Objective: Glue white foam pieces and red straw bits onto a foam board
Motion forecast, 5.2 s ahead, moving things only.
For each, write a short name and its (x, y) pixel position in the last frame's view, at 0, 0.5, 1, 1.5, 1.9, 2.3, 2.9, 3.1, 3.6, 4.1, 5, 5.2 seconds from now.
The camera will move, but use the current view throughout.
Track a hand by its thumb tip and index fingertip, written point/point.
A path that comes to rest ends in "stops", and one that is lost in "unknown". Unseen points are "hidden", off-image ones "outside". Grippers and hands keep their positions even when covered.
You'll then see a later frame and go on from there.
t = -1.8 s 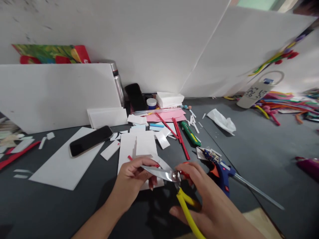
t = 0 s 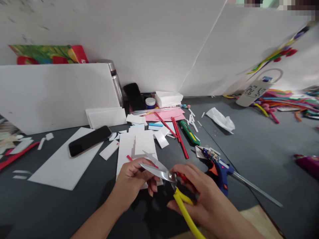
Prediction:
scissors with yellow and red handles: (174, 180) (177, 183) (179, 165) (176, 166) stops
blue hot glue gun: (221, 169) (221, 169) (221, 169) (221, 169) (227, 169) (231, 156) (199, 146) (189, 152) (185, 155) (184, 156) (202, 149) (220, 151)
small red straw bit: (157, 167) (157, 166) (155, 161) (153, 159) (154, 162) (154, 160) (149, 156) stops
left hand: (157, 169)/(156, 174) (160, 169)/(159, 176) (155, 161)/(157, 165) (154, 160)/(156, 163) (155, 162)/(158, 165) (154, 161)/(157, 161) (148, 157)/(151, 157) (146, 156)/(149, 156) stops
right hand: (171, 201)/(171, 176) (175, 196)/(174, 179) (184, 172)/(183, 162) (199, 176)/(212, 181) (221, 176)/(228, 182) (217, 173)/(218, 168) (192, 155)/(186, 163) (187, 163)/(182, 174) (182, 166)/(182, 182) (181, 166)/(183, 183) (200, 152)/(185, 167) (217, 150)/(207, 167)

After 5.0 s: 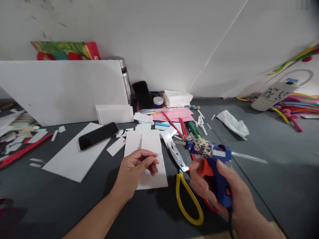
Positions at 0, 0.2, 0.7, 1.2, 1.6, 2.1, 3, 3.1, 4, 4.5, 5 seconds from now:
blue hot glue gun: (217, 155) (236, 159) (237, 179) (235, 179) (235, 179) (235, 179) (235, 179) (235, 179) (227, 168) (270, 171) (268, 178)
small red straw bit: (155, 155) (154, 156) (158, 160) (162, 167) (163, 165) (167, 173) (164, 168) (163, 166) (164, 169) (165, 171) (166, 173)
left hand: (154, 156)/(155, 157) (154, 156)/(155, 157) (158, 161)/(157, 161) (163, 170)/(163, 170) (159, 167)/(161, 167) (164, 173)/(166, 173) (162, 166)/(161, 167) (161, 164)/(160, 165) (161, 169)/(163, 171) (161, 170)/(164, 173) (163, 172)/(165, 174)
right hand: (213, 158)/(195, 172) (231, 157)/(219, 174) (236, 178)/(234, 195) (169, 172)/(166, 177) (172, 166)/(168, 169) (175, 171)/(170, 179) (219, 177)/(231, 185) (223, 180)/(242, 193) (215, 184)/(214, 186) (254, 184)/(252, 177) (251, 189)/(240, 189)

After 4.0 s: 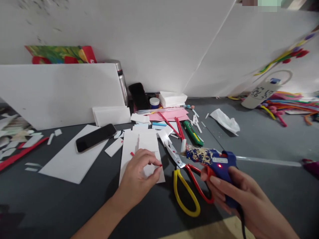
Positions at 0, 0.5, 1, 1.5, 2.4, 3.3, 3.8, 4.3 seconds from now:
blue hot glue gun: (218, 161) (257, 162) (253, 167) (208, 183) hidden (202, 180) (245, 166) (245, 175)
right hand: (208, 176)/(208, 179) (243, 175)/(242, 169) (239, 178)/(230, 180) (200, 194)/(194, 191) unknown

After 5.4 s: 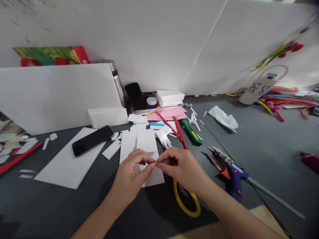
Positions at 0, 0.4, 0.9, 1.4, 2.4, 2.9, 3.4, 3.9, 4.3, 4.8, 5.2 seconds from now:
small red straw bit: (156, 163) (157, 161) (158, 157) (155, 155) stops
left hand: (154, 162)/(154, 164) (155, 161)/(155, 163) (148, 157)/(150, 156) (141, 152)/(145, 146) (141, 153)/(143, 145) (141, 153)/(142, 145) (141, 153)/(142, 145) (142, 153)/(143, 145) stops
right hand: (159, 164)/(158, 165) (161, 163)/(158, 163) (161, 159)/(159, 159) (158, 157)/(156, 157) stops

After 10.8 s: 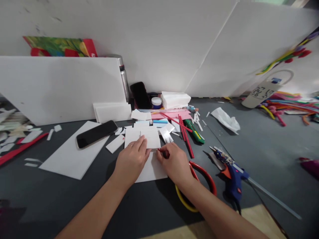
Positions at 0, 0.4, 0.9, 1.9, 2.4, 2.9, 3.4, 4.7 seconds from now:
left hand: (150, 149)/(147, 140) (150, 149)/(147, 140) (150, 149)/(148, 140) (150, 149)/(148, 141) (150, 149)/(148, 141) (150, 150)/(148, 140) (148, 149)/(147, 140) (152, 161)/(157, 151)
right hand: (160, 151)/(160, 153) (161, 151)/(161, 155) (161, 151)/(161, 155) (161, 151)/(159, 156) (160, 150)/(160, 156) (160, 151)/(160, 155) (170, 149)/(167, 150) (163, 151)/(158, 152)

